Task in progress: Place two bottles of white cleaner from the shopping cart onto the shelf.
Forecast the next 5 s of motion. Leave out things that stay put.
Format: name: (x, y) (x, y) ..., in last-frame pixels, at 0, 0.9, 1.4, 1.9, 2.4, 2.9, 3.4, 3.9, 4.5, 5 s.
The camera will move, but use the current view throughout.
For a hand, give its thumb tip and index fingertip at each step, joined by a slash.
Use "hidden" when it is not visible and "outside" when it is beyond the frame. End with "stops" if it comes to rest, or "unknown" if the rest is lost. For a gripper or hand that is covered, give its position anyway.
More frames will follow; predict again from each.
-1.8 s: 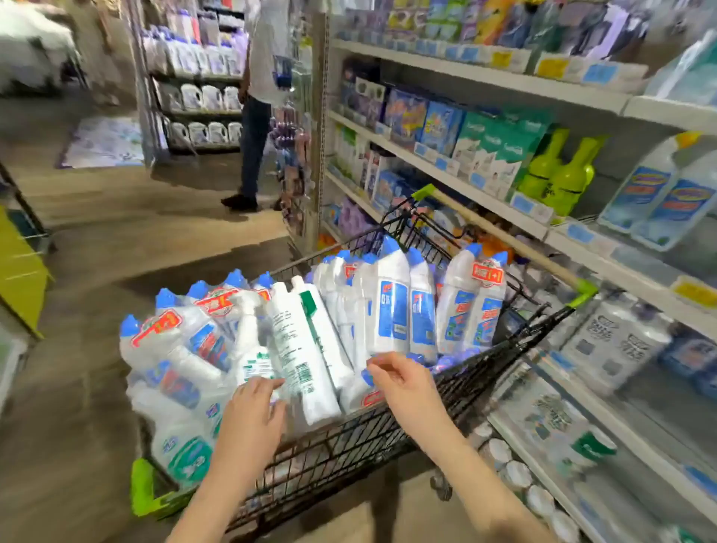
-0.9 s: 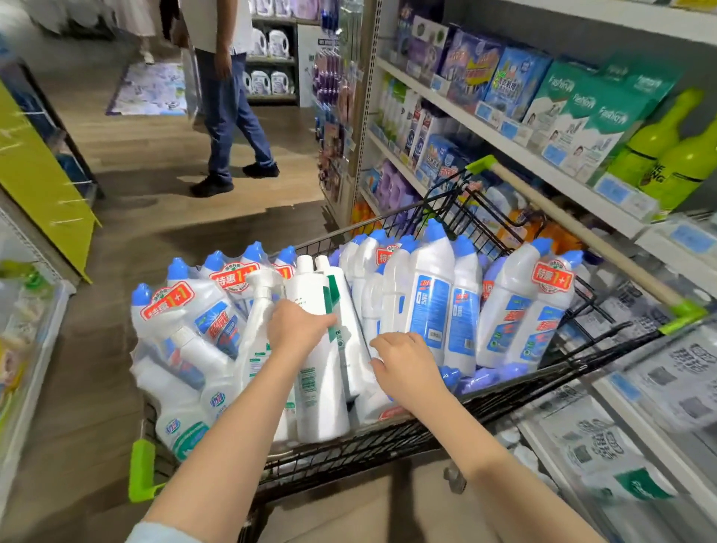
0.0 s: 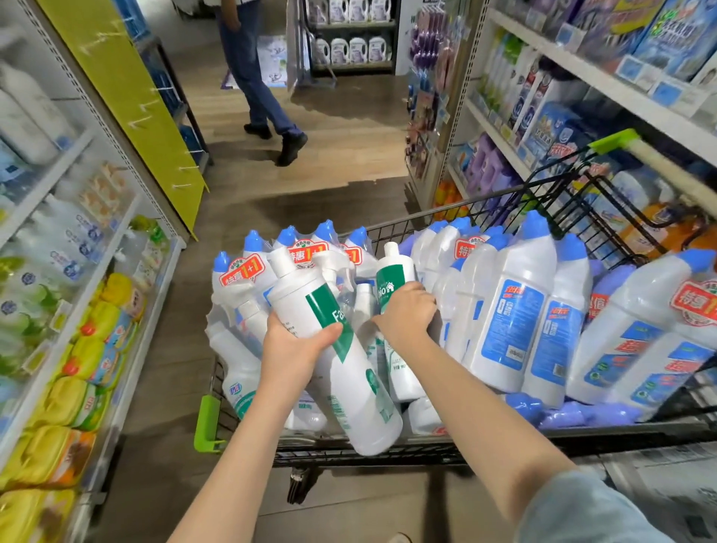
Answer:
white cleaner bottle with green label: (336, 353) (333, 350) (355, 338) outside outside outside outside outside outside outside
white cleaner bottle with green label: (399, 319) (419, 302) (522, 289) outside outside outside outside outside outside outside
left hand: (341, 329)/(306, 308) (344, 336)/(308, 306) (393, 332)/(342, 263) outside outside outside outside outside outside outside
right hand: (379, 314)/(423, 286) (398, 310)/(425, 296) (472, 317)/(534, 271) outside outside outside outside outside outside outside

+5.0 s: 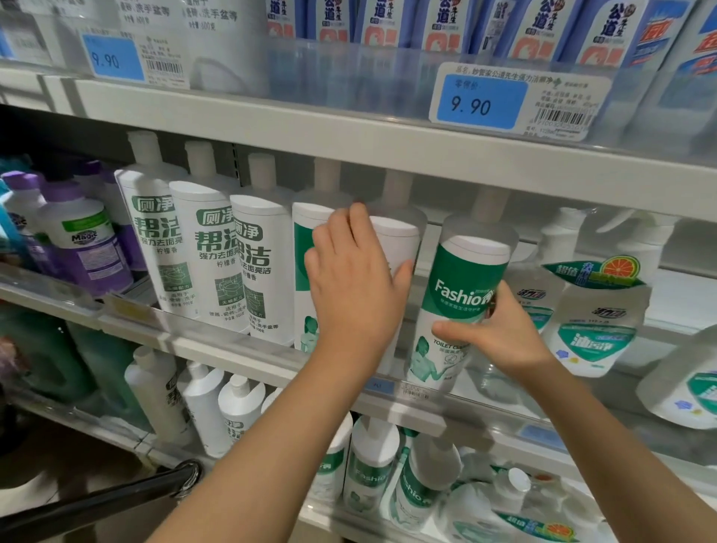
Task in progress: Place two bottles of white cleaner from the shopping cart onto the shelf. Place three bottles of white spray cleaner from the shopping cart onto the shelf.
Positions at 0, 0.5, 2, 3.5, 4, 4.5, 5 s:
white cleaner bottle with green label: (392, 269) (394, 272) (370, 283) stops
white cleaner bottle with green label: (459, 297) (446, 292) (439, 291) stops
left hand: (405, 260)/(357, 212) (412, 266)/(367, 220) (344, 364)/(337, 324) unknown
right hand: (435, 333)/(463, 288) (412, 337)/(448, 300) (421, 370)/(427, 352) unknown

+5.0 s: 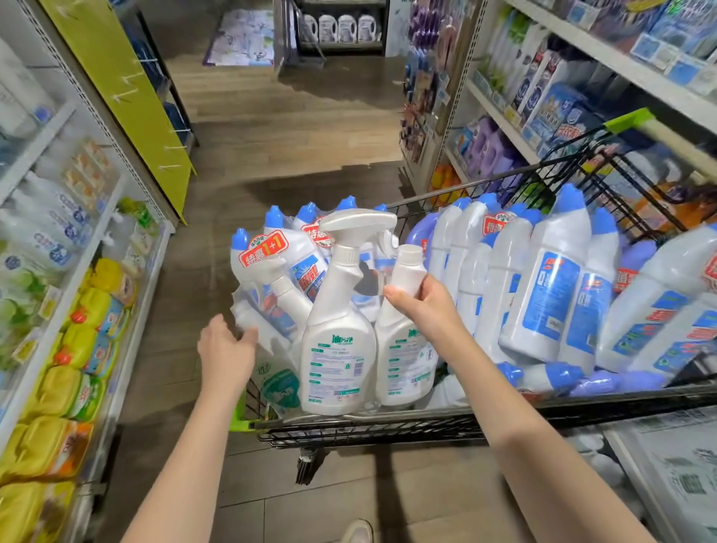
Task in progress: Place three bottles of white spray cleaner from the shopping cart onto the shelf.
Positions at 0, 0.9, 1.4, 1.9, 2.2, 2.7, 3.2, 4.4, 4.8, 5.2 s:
wrapped white spray bottle and refill pack: (367, 336) (376, 330) (422, 299) (690, 362) outside hidden outside outside outside outside
wrapped white spray bottle and refill pack: (278, 353) (286, 361) (297, 330) (377, 343) (594, 517) outside outside outside outside outside
left hand: (253, 328)/(226, 321) (267, 330)/(254, 313) (290, 289)/(271, 271) (389, 255)/(354, 214) (620, 417)/(595, 383) outside outside outside outside outside
right hand: (385, 289)/(390, 273) (377, 274)/(386, 262) (428, 245)/(453, 231) outside outside unknown

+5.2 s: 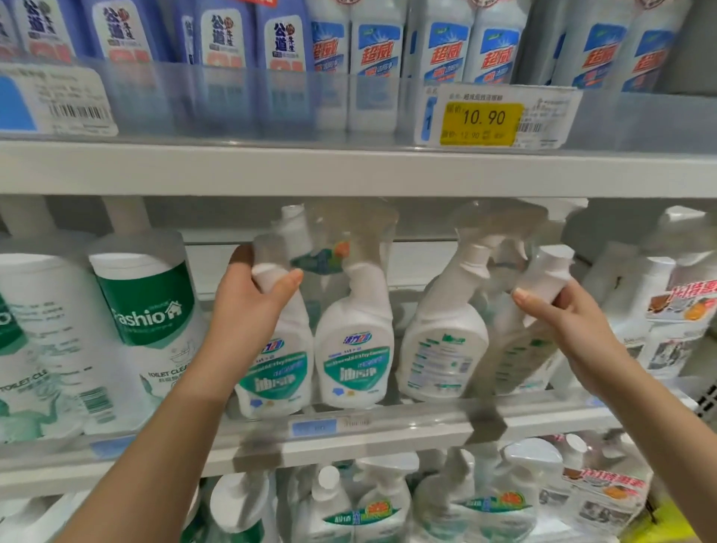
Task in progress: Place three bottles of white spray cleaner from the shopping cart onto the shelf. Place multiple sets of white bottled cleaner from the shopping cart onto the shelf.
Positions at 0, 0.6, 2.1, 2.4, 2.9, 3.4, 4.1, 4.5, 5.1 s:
wrapped white spray bottle and refill pack: (316, 330) (317, 323) (332, 359) stops
left hand: (299, 265)/(283, 252) (293, 369)/(246, 297) (273, 403)/(261, 386) outside/(16, 465) unknown
right hand: (512, 291)/(517, 280) (491, 365)/(539, 295) (446, 401)/(446, 403) (351, 468)/(379, 494) unknown

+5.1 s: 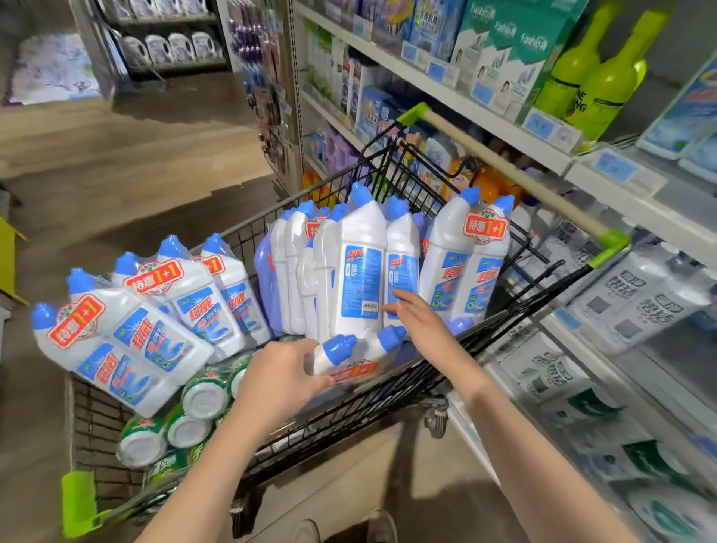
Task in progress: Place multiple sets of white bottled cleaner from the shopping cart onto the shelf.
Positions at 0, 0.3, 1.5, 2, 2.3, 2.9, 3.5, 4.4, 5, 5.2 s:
twin pack of blue-capped white bottles: (350, 369) (317, 377) (214, 368) (233, 367) (224, 369) (219, 369) (226, 345) (412, 381) outside outside
twin pack of blue-capped white bottles: (121, 349) (121, 349) (121, 349) (126, 348) (133, 345) (125, 353) (113, 347) (247, 344) (482, 468) (528, 513)
left hand: (337, 371)/(321, 352) (309, 365)/(303, 331) (165, 339)/(153, 315) (93, 351)/(78, 353) (91, 350)/(83, 347) (82, 355)/(57, 348) (77, 337)/(51, 337) (233, 335)/(204, 312) (505, 480)/(505, 435) (555, 532)/(550, 492)
right hand: (395, 304)/(384, 302) (390, 305)/(379, 302) (236, 346)/(242, 311) (234, 340)/(249, 314) (223, 347)/(232, 322) (217, 344)/(228, 319) (224, 317)/(250, 289) (425, 340)/(459, 316) outside outside

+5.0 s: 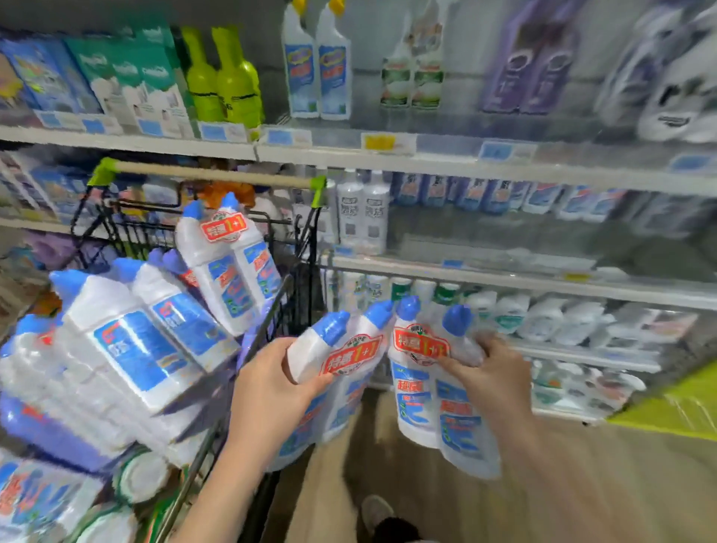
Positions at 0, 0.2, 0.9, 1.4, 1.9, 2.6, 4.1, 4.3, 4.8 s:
twin pack of blue-capped white bottles: (439, 386) (491, 413) (662, 427) outside outside outside stops
twin pack of blue-capped white bottles: (330, 386) (392, 382) (590, 341) (712, 258) (700, 241) (678, 228) (616, 212) (616, 206) (618, 194)
left hand: (330, 376)/(310, 350) (388, 377)/(371, 358) (560, 345)/(556, 321) (654, 278)/(657, 250) (647, 257)/(647, 238) (639, 234)/(639, 209) (579, 241)/(571, 227) (583, 236)/(570, 220) (596, 222)/(573, 208)
right hand: (436, 355)/(458, 351) (499, 386)/(522, 384) (686, 407)/(712, 399) outside outside outside (599, 244)/(621, 235) (602, 237)/(622, 231) (603, 223)/(623, 216)

